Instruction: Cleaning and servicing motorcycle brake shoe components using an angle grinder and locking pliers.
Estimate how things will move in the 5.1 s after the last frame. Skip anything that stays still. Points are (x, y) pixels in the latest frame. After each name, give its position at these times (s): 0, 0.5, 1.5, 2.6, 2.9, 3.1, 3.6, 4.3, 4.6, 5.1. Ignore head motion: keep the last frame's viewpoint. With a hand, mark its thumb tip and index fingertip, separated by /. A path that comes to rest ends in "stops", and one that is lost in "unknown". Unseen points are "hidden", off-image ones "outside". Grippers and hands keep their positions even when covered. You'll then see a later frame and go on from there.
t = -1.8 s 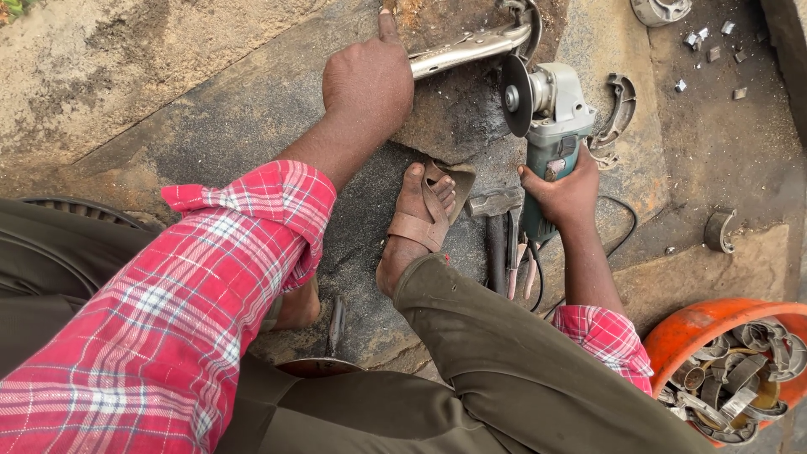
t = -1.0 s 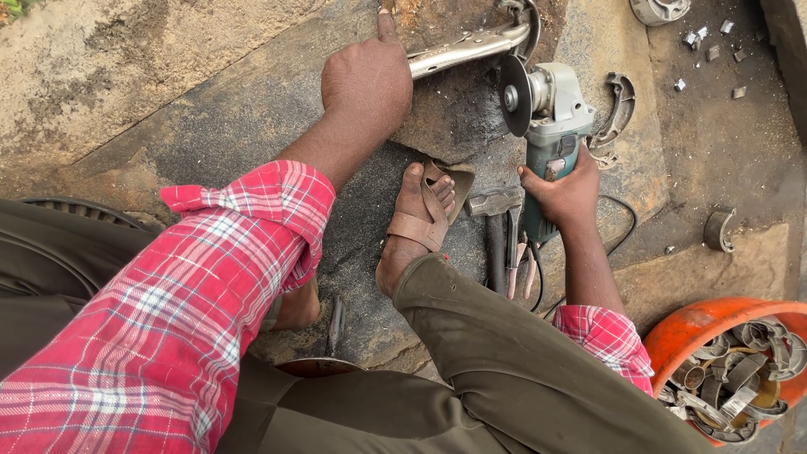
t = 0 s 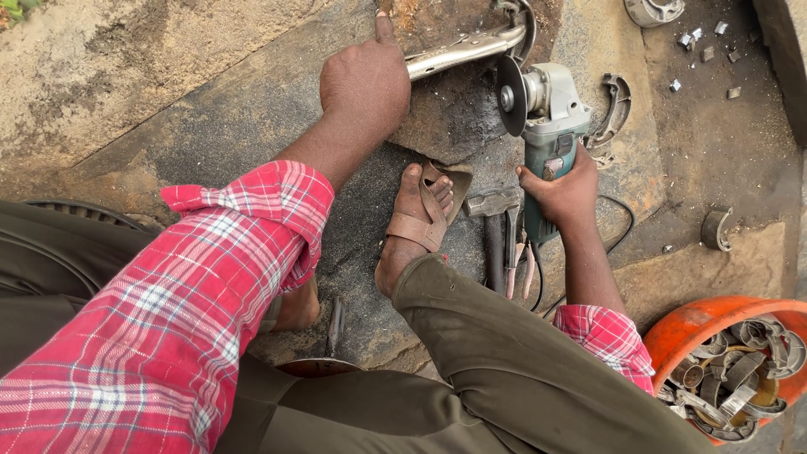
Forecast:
teal angle grinder: (550, 149) (598, 189) (624, 247) (660, 267) stops
silver locking pliers: (446, 55) (442, 55) (464, 38) (355, 133) (350, 147) (366, 160) (423, 139) (491, 154) (558, 202) (540, 199)
curved metal brake shoe: (527, 28) (562, 31) (621, 55) (593, 48) (684, 84) (760, 123) (803, 146) stops
curved metal brake shoe: (618, 107) (618, 107) (618, 107) (618, 107) (618, 107) (618, 107) (636, 110) (465, 205) (465, 194) (424, 112)
left hand: (385, 77)/(374, 11) (412, 76)/(376, 13) (416, 63)/(388, 46) (340, 175)/(280, 178) (335, 184)/(275, 184) (345, 195)/(287, 206) (414, 208)/(384, 91) (449, 224)/(426, 224) (424, 186)/(417, 219) (400, 130)/(399, 148)
right hand: (521, 172)/(547, 152) (623, 196)/(569, 183) (594, 246)/(587, 231) (498, 41)/(551, 19) (645, 88)/(657, 85) (723, 117)/(754, 120) (621, 126)/(630, 121) (564, 174)/(553, 137) (571, 285)/(475, 156) (582, 180)/(513, 192)

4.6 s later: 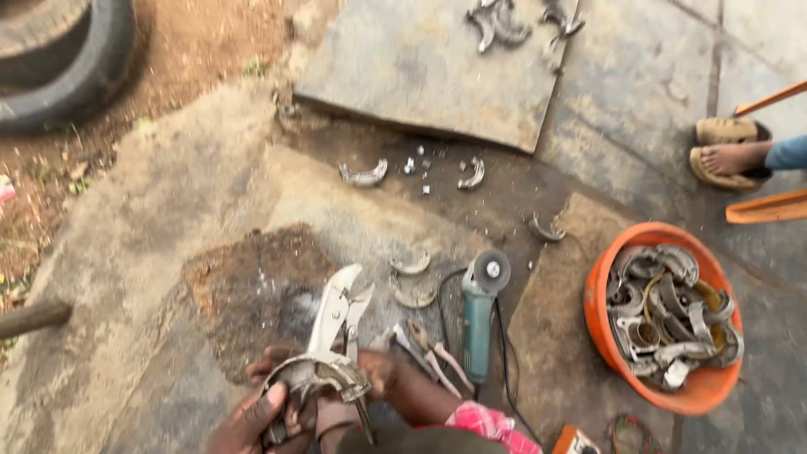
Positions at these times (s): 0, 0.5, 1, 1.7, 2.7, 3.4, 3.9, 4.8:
teal angle grinder: (479, 309) (479, 309) (479, 309) (479, 309) (479, 309) (479, 309) (479, 309) (501, 285)
silver locking pliers: (335, 340) (371, 326) (399, 294) (329, 338) (306, 347) (293, 315) (241, 308) (273, 298)
curved metal brake shoe: (315, 367) (252, 340) (269, 284) (275, 290) (257, 288) (274, 252) (258, 250) (308, 245)
left hand: (275, 390)/(291, 415) (241, 366)/(255, 374) (252, 321)/(262, 325) (271, 324)/(280, 292) (244, 307)/(266, 298) (323, 384)/(290, 359) (237, 375)/(236, 357) (360, 383)/(328, 315)
right hand: (377, 388)/(267, 357) (387, 292)/(349, 337) (392, 339)/(371, 270) (324, 379)/(334, 373) (309, 394)/(312, 372) (276, 361)/(281, 365) (329, 353)/(331, 334) (495, 307)/(493, 301)

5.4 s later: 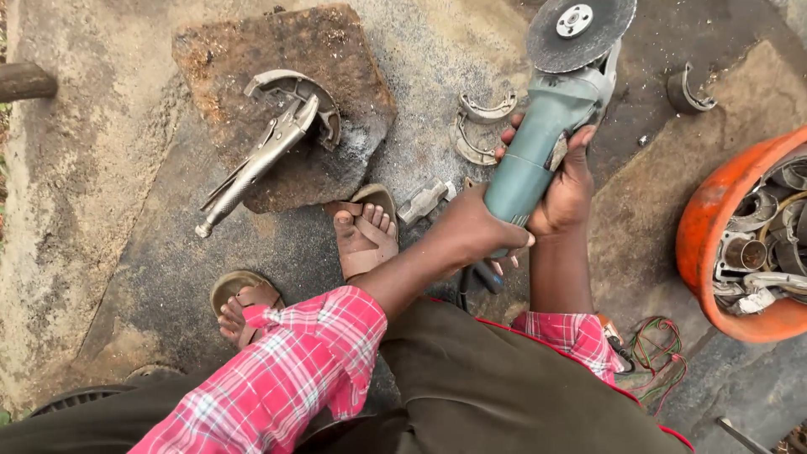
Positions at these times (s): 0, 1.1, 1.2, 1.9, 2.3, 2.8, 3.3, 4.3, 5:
teal angle grinder: (549, 120) (441, 182) (408, 164) (366, 174) (370, 180) (367, 174) stops
silver locking pliers: (261, 160) (241, 172) (220, 144) (247, 152) (241, 152) stops
curved metal brake shoe: (309, 88) (271, 114) (261, 88) (263, 94) stops
left hand: (527, 238)/(517, 215) (217, 221)/(179, 169) (209, 206)/(196, 178) (227, 192)/(178, 151) (262, 179)/(176, 142) (263, 178)/(184, 141) stops
right hand: (595, 135)/(530, 119) (445, 210)/(463, 166) (428, 196)/(442, 150) (407, 202)/(415, 156) (411, 202)/(414, 158) (410, 199)/(412, 158) (409, 196)/(412, 155) (411, 188)/(414, 152) (410, 186)/(414, 146)

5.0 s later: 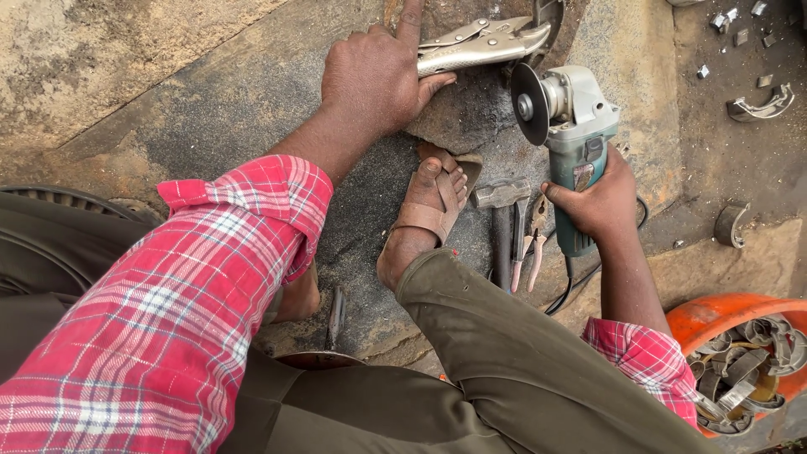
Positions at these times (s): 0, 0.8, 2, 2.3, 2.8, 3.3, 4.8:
teal angle grinder: (577, 156) (577, 155) (566, 153) (563, 156) (564, 161) (562, 153) (563, 149)
right hand: (546, 188)/(575, 157) (547, 188)/(575, 156) (535, 176)/(562, 147) (533, 177)/(561, 147) (531, 182)/(565, 152) (531, 175)/(559, 139) (533, 172)/(562, 141)

